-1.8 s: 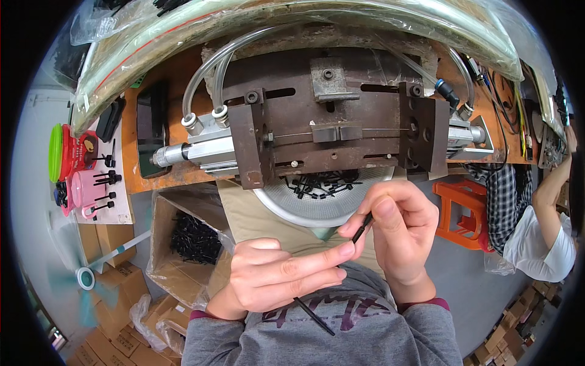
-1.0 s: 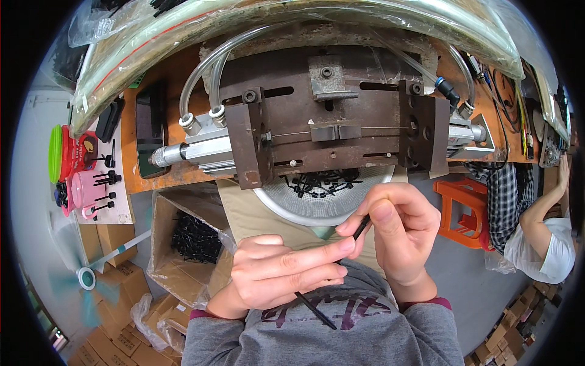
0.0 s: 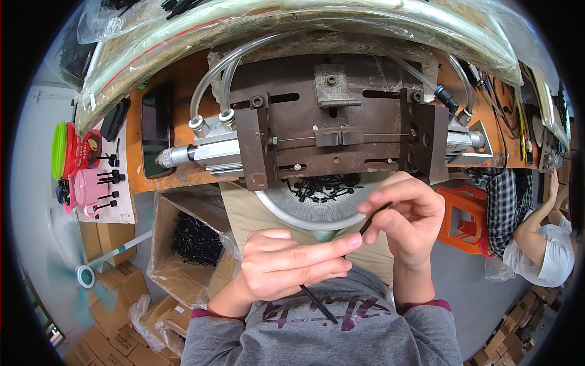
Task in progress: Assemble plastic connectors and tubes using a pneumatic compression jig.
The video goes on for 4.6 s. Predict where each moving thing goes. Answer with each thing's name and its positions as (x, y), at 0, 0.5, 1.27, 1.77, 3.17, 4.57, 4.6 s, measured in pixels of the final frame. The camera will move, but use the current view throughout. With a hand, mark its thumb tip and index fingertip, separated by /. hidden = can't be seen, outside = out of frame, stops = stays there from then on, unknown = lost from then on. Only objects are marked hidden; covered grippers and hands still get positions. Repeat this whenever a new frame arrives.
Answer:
black plastic stem with knob: (364, 229) (341, 151) (342, 134) hidden hidden hidden hidden
black plastic stem with knob: (311, 296) (345, 228) (350, 208) (365, 231) (370, 245) (339, 134) (339, 133)
left hand: (337, 276)/(344, 261) (339, 206)/(339, 190) (343, 199)/(346, 176) (349, 274)/(356, 253) (339, 288)/(351, 271) (336, 193)/(338, 178) (337, 191)/(339, 177)
right hand: (367, 219)/(374, 202) (382, 196)/(403, 166) (376, 208)/(376, 191) (398, 194)/(384, 190) (397, 217)/(380, 213) (371, 218)/(368, 207) (369, 219)/(368, 208)

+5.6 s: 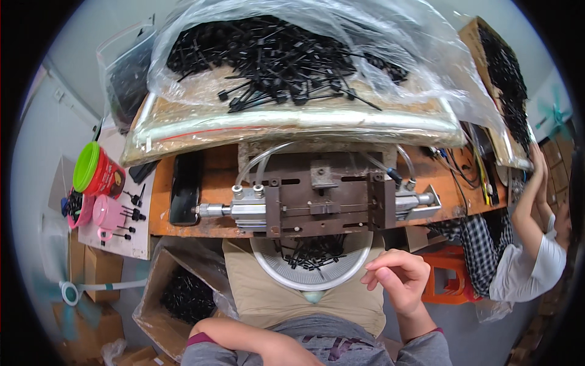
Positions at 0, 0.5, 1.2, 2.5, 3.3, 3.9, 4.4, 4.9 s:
right hand: (375, 270)/(367, 266) (354, 316)/(351, 309) (356, 328)/(365, 320) (345, 328)/(343, 320) (350, 308)/(348, 304) outside (378, 327)/(413, 298) (334, 92)/(336, 77)

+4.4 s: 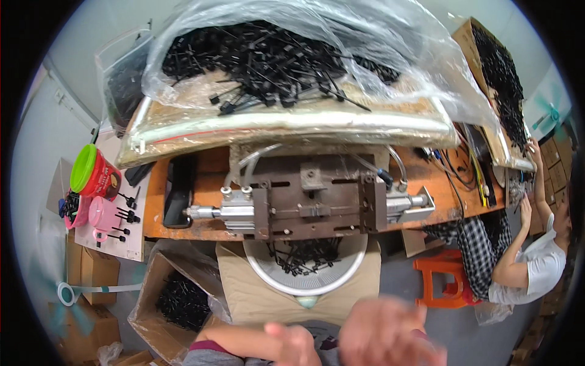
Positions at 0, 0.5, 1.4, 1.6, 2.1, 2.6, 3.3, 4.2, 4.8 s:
black plastic stem with knob: hidden hidden (323, 192) (323, 222) (328, 221) (323, 209) (324, 205) hidden hidden
black plastic stem with knob: hidden hidden (331, 236) (337, 243) (488, 215) (418, 248) (367, 222) (324, 206) hidden
left hand: outside/(246, 362) (340, 311)/(338, 290) (335, 260)/(309, 220) (328, 256)/(326, 234) (327, 263)/(333, 246) (320, 251)/(322, 239) (321, 250)/(323, 236) (318, 293)/(319, 273) (317, 291)/(317, 279)
right hand: (369, 330)/(406, 300) (332, 96)/(334, 81) (332, 218)/(330, 191) (328, 243)/(327, 222) (514, 200)/(513, 176) (422, 266)/(438, 233) (354, 255)/(363, 238) (326, 246)/(325, 236) (315, 198)/(322, 182)

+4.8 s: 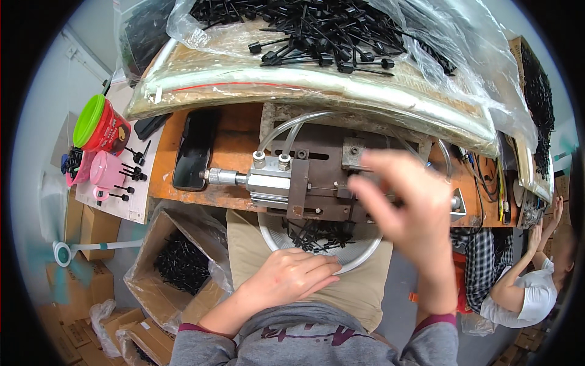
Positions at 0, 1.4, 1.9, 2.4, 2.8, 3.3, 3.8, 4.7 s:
black plastic stem with knob: hidden hidden hidden hidden hidden hidden (367, 231) (348, 231)
black plastic stem with knob: hidden hidden hidden hidden hidden hidden (373, 221) (404, 241)
black plastic stem with knob: hidden hidden hidden hidden hidden hidden (380, 219) (394, 248)
left hand: (333, 280)/(335, 267) (326, 282)/(332, 274) (325, 277)/(337, 268) (331, 282)/(343, 271) (330, 268)/(340, 256) (332, 252)/(335, 231) (358, 274)/(359, 251) (339, 260)/(340, 242)
right hand: (359, 183)/(370, 166) (399, 33)/(403, 36) (422, 44)/(423, 45) (441, 35)/(432, 35) (426, 43)/(422, 37) (432, 151)/(432, 127) (359, 257)/(366, 233) (407, 241)/(419, 219)

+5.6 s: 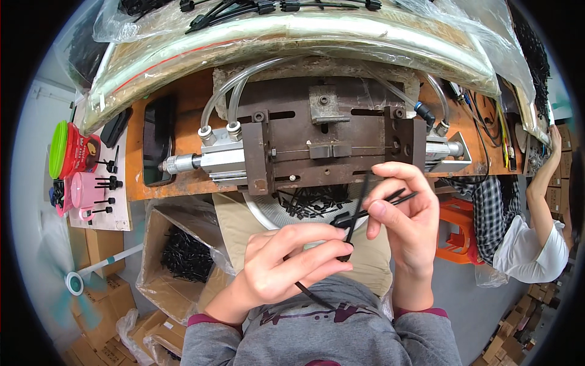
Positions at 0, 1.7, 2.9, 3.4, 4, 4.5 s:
black plastic stem with knob: (309, 293) (331, 241) (335, 283) (328, 292) (319, 301) (319, 305)
black plastic stem with knob: (355, 220) (333, 163) hidden hidden hidden hidden
black plastic stem with knob: (373, 209) (390, 215) (379, 226) (375, 224) (370, 240) (371, 242)
left hand: (344, 262)/(347, 243) (340, 225)/(337, 203) (350, 263)/(365, 246) (343, 265)/(354, 253) (342, 279)/(350, 267) (342, 280)/(350, 266)
right hand: (370, 206)/(375, 167) (415, 205)/(402, 180) (411, 181)/(381, 189) (393, 189)/(378, 195) (409, 187)/(384, 197) (400, 197)/(379, 202)

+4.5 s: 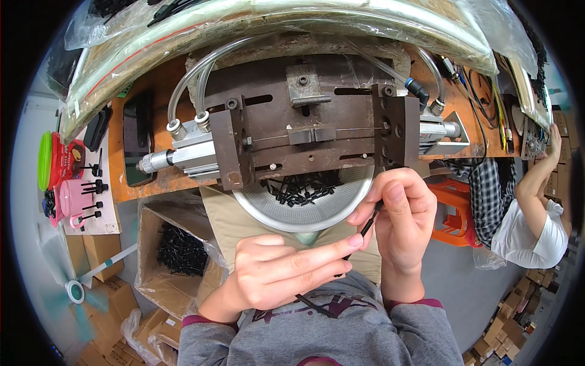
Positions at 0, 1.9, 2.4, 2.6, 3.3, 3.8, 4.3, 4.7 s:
black plastic stem with knob: (309, 303) (306, 299) (319, 230) (329, 204) (335, 220) (356, 233) (362, 239) (364, 241)
black plastic stem with knob: (362, 234) (354, 233) (316, 148) (314, 130) (316, 147) hidden hidden hidden
left hand: (333, 275)/(340, 261) (330, 274)/(332, 258) (314, 208)/(313, 192) (315, 192)/(316, 175) (328, 217)/(332, 187) (338, 272)/(343, 256) (339, 287)/(344, 270) (342, 286)/(344, 268)
right hand: (392, 184)/(369, 190) (371, 199)/(362, 204) (363, 192)/(353, 182) (376, 194)/(367, 188) (356, 209)/(347, 199) (387, 187)/(374, 188) (398, 190)/(373, 196) (398, 194)/(376, 198)

